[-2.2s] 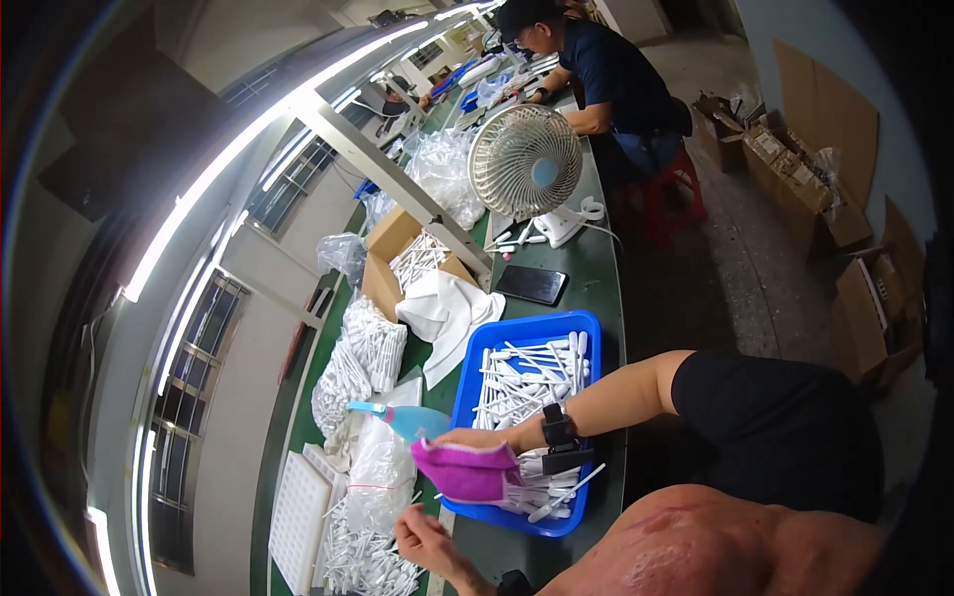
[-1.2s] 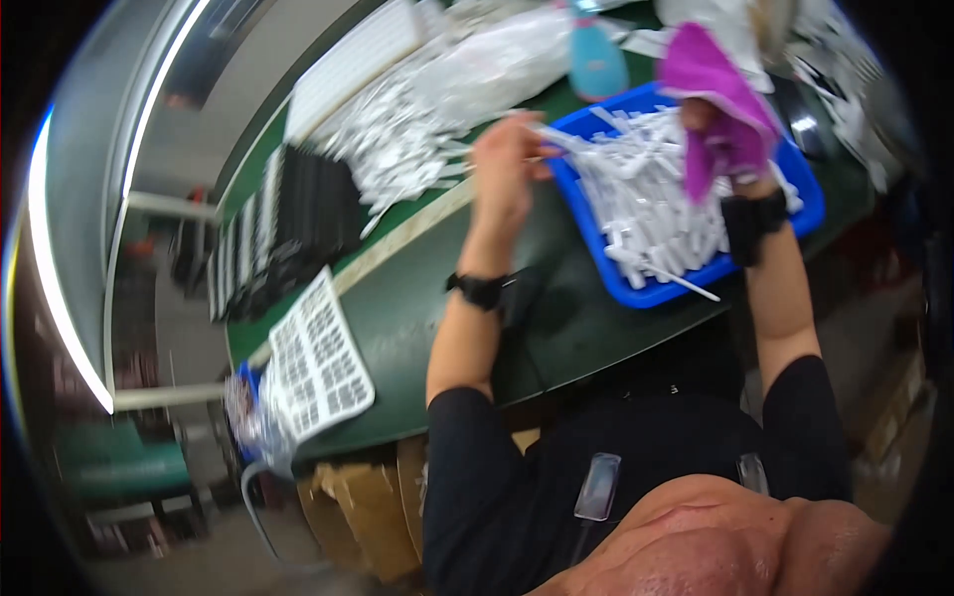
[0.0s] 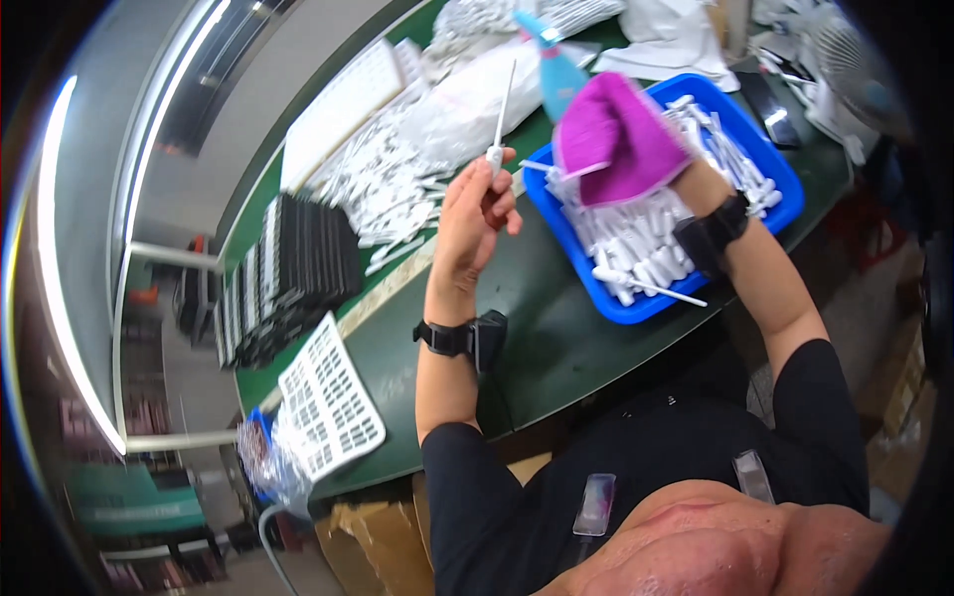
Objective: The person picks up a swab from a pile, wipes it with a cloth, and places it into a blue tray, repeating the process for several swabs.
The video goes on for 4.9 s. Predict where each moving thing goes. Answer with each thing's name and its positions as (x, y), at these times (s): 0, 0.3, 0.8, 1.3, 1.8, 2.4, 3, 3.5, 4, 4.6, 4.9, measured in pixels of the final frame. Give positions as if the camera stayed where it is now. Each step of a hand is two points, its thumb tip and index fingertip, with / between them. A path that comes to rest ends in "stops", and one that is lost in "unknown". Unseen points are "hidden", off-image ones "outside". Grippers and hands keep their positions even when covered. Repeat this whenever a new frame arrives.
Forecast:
purple cloth: (619, 142) (583, 149) (627, 125) (635, 114) (638, 120) (640, 121) (632, 156) (770, 114) (663, 155) (620, 155) (618, 162)
white swab: (501, 125) (585, 91) (628, 141) (628, 114) (608, 120) (609, 118) (638, 70) (791, 64) hidden hidden hidden
left hand: (478, 162)/(505, 163) (591, 142)/(610, 163) (604, 157)/(627, 182) (621, 164)/(636, 154) (592, 159)/(609, 161) (581, 153)/(609, 156) (570, 153)/(589, 167) (544, 136)/(561, 140) (510, 143)/(530, 147) (363, 279)/(361, 277) (380, 265)/(378, 259)
right hand: (602, 89)/(575, 104) (597, 115)/(570, 126) (641, 81)/(609, 85) (642, 77)/(611, 74) (633, 85)/(610, 77) (640, 90)/(612, 78) (599, 87)/(588, 99) (783, 77)/(763, 59) (667, 97)/(638, 83) (598, 142)/(583, 105) (601, 133)/(587, 108)

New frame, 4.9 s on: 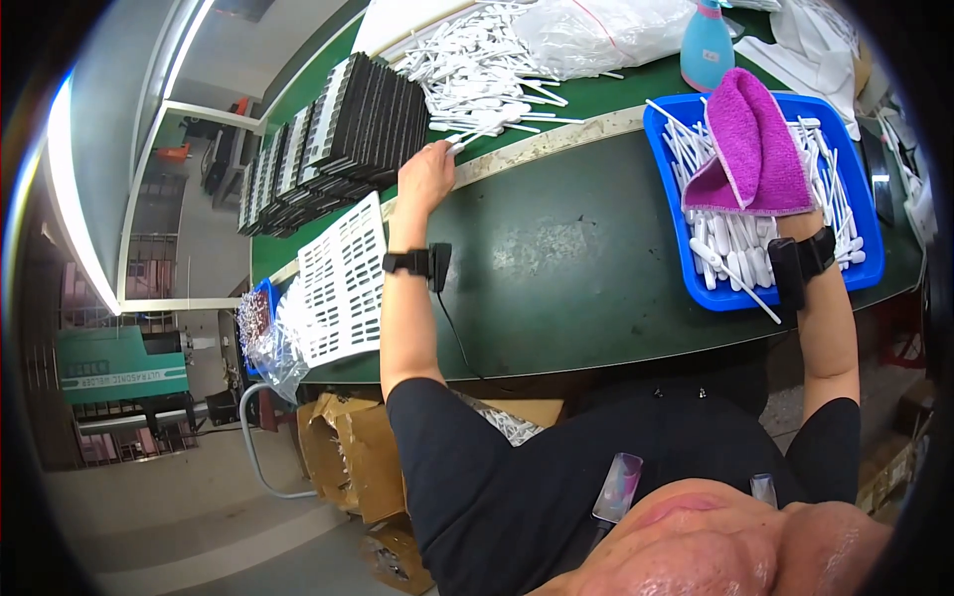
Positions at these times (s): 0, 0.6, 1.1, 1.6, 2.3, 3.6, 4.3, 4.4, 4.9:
purple cloth: (748, 149) (741, 137) (745, 133) (747, 127) (725, 128) (742, 228) (750, 138) (751, 134) (734, 113)
white swab: (462, 143) (627, 44) (623, 58) (648, 73) (680, 148) hidden hidden hidden hidden
white swab: hidden hidden hidden hidden hidden hidden (474, 128) (492, 109) (640, 74)
left hand: (453, 153)/(452, 146) (610, 75)/(632, 79) (608, 83)/(630, 96) (636, 93)/(658, 107) (727, 183)/(702, 176) (660, 103)/(667, 106) (475, 122)/(479, 120) (496, 104)/(510, 99) (640, 107)/(658, 91)
right hand: (745, 114)/(734, 83) (736, 112)/(732, 85) (726, 121)/(738, 89) (731, 114)/(729, 83) (726, 93)/(695, 87) (752, 213)/(726, 182) (770, 112)/(742, 81) (768, 108)/(740, 79) (752, 79)/(725, 71)

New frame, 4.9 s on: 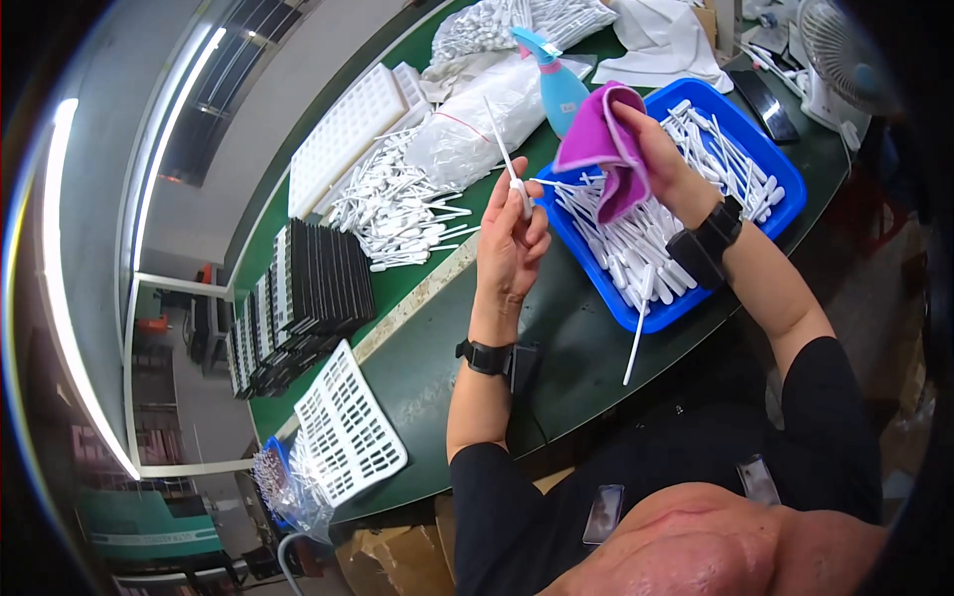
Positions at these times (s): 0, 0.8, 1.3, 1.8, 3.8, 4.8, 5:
purple cloth: (605, 146) (576, 169) (562, 217) (564, 249) (588, 199) (684, 135) (696, 126)
white swab: (508, 161) (549, 197) (517, 184) (493, 203) (525, 199) (612, 308) (609, 285)
left hand: (518, 191)/(529, 167) (582, 214)/(562, 207) (518, 185)/(529, 195) (461, 183)/(473, 183) (495, 183)/(512, 193) (628, 325)/(636, 314) (626, 319)/(636, 308)
right hand: (607, 105)/(583, 113) (568, 141)/(555, 162) (543, 190)/(535, 200) (531, 222)/(523, 234) (580, 149)/(563, 158) (715, 77)/(675, 70) (732, 78)/(692, 66)

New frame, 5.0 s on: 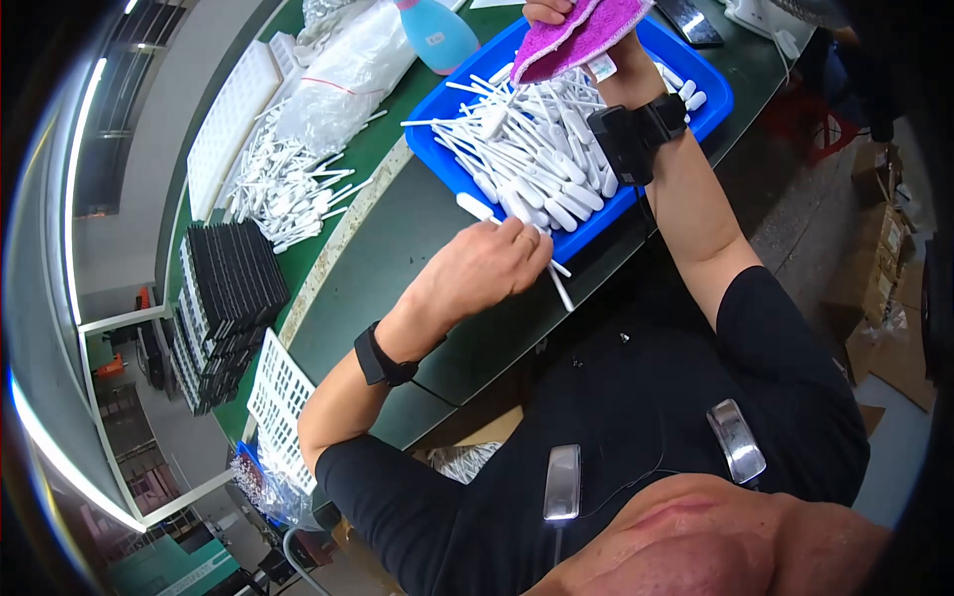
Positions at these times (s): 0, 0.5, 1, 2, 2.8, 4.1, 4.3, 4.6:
purple cloth: (578, 36) outside (529, 61) (527, 66) (530, 62) (528, 62) (502, 62) (479, 85)
white swab: hidden hidden hidden (343, 173) (373, 121) (383, 103) (407, 92) (455, 138)
left hand: (525, 260)/(535, 247) (515, 104)/(511, 116) (291, 248)/(289, 237) (321, 172)/(334, 160) (371, 145)/(380, 123) (387, 147)/(383, 127) (413, 140)/(407, 121) (463, 145)/(454, 130)
right hand: outside (585, 4)/outside (496, 30)/(487, 51) (503, 38)/(477, 36) (500, 83)/(487, 60) (491, 61)/(478, 24) (486, 29)/(459, 22) (452, 75)/(440, 82)

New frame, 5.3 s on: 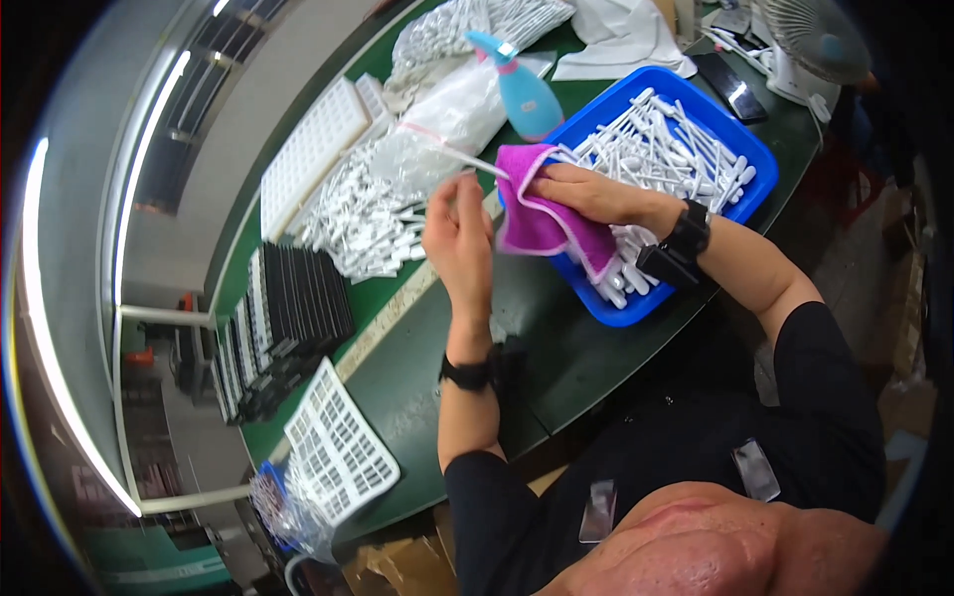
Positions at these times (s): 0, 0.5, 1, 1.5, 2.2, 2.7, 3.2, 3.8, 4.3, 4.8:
purple cloth: (549, 212) (576, 238) (633, 136) (590, 142) (575, 139) (544, 160) (557, 142) (598, 114) (581, 116) (630, 88)
white swab: (470, 159) (478, 211) hidden hidden hidden hidden hidden hidden hidden hidden
white swab: hidden hidden hidden (392, 220) (573, 194) (558, 187) (559, 185) (525, 154) (529, 167) (629, 204)
left hand: (487, 197)/(489, 194) (419, 194)/(443, 194) (463, 205)/(463, 193) (405, 224)/(399, 217) (575, 203)/(570, 201) (557, 193)/(572, 189) (551, 191)/(570, 191) (520, 192)/(542, 189) (522, 190)/(547, 185) (481, 211)/(480, 209)
right hand: (533, 187)/(517, 196) (562, 223)/(545, 224) (631, 110)/(610, 96) (600, 97)/(569, 109) (578, 104)/(561, 123) (546, 136)/(534, 148) (558, 109)/(541, 115) (612, 66)/(591, 63) (600, 69)/(577, 69) (648, 52)/(627, 48)

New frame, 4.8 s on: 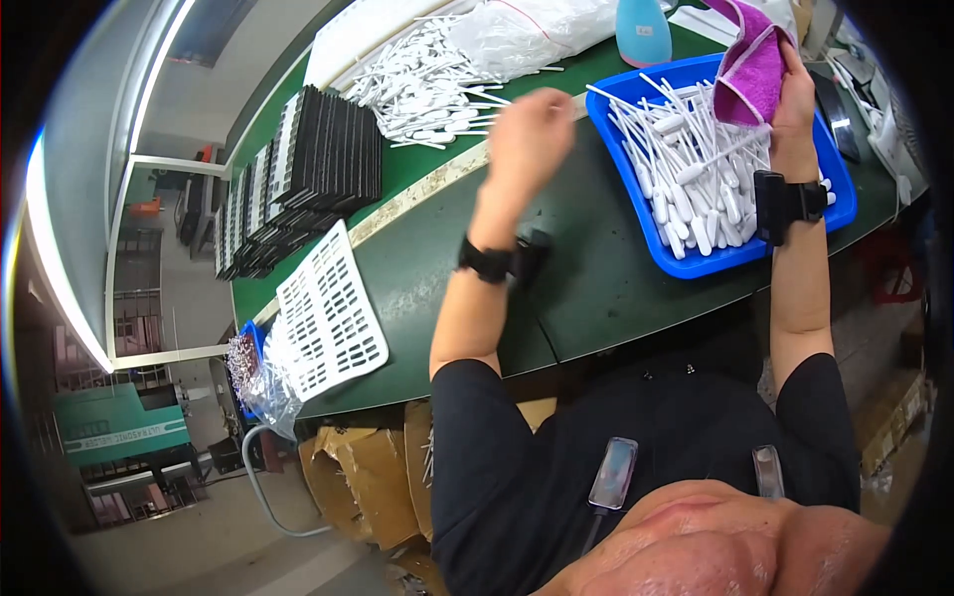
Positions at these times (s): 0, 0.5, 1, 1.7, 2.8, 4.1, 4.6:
purple cloth: (748, 66) (751, 66) (794, 71) (753, 56) (636, 137) (668, 153) (774, 97)
white swab: hidden hidden (502, 81) (552, 70) (583, 70) (594, 88) (629, 107)
left hand: (566, 110)/(563, 108) (467, 124)/(464, 122) (496, 81)/(504, 72) (562, 86)/(567, 77) (573, 94)/(589, 108) (548, 43)/(566, 63) (639, 106)/(640, 124)
right hand: (778, 46)/(759, 31) (778, 47)/(757, 33) (823, 67)/(808, 47) (787, 42)/(761, 26) (621, 96)/(599, 107) (653, 109)/(629, 101) (801, 57)/(791, 67)

